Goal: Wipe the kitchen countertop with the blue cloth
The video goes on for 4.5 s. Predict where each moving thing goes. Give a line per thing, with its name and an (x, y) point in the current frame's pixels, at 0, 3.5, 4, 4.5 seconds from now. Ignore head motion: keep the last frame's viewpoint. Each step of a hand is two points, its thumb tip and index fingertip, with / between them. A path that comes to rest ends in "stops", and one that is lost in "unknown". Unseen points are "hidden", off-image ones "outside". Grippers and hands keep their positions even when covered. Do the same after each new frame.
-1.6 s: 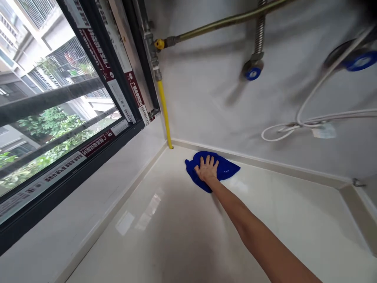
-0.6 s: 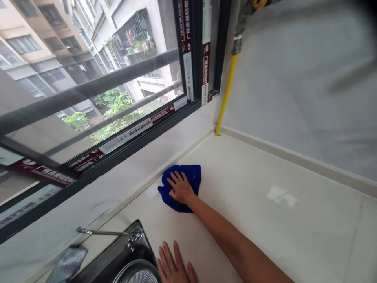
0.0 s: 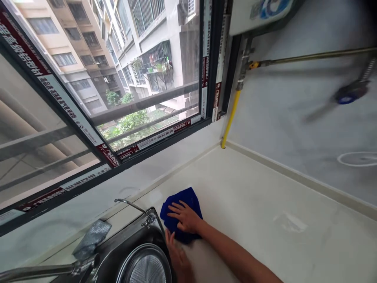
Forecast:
blue cloth: (181, 215) (283, 186) (234, 166) (200, 177)
right hand: (177, 225)/(166, 214) (267, 174)/(282, 172) (223, 162)/(228, 156) (191, 175)/(191, 167)

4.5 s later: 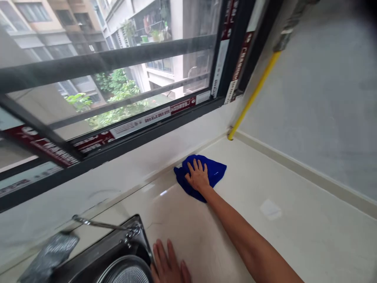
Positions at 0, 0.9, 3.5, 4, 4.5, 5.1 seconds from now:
blue cloth: (199, 175) (199, 269) (304, 194) (231, 163) (179, 192) (186, 253)
left hand: (176, 260)/(168, 242) (168, 265)/(160, 245) unknown
right hand: (188, 173)/(188, 162) outside/(175, 262) (284, 179)/(300, 176) (218, 159)/(223, 151) (167, 196)/(164, 182) (185, 274)/(166, 253)

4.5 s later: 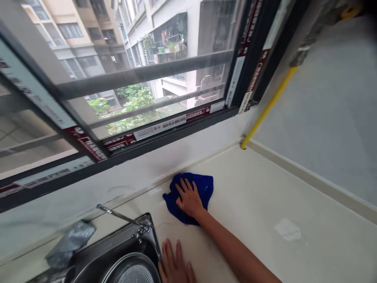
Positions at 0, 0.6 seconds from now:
blue cloth: (189, 196) (195, 255)
left hand: (181, 261)/(176, 242) (175, 264)/(167, 244)
right hand: (177, 198)/(175, 184) (193, 276)/(175, 252)

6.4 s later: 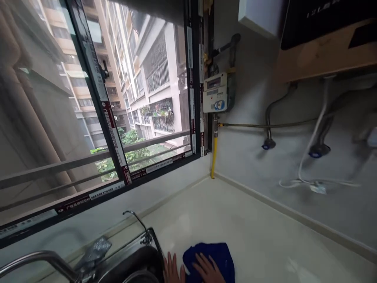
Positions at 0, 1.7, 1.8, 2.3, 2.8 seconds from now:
blue cloth: (209, 264) outside outside outside outside
right hand: outside/(189, 264) outside outside outside outside

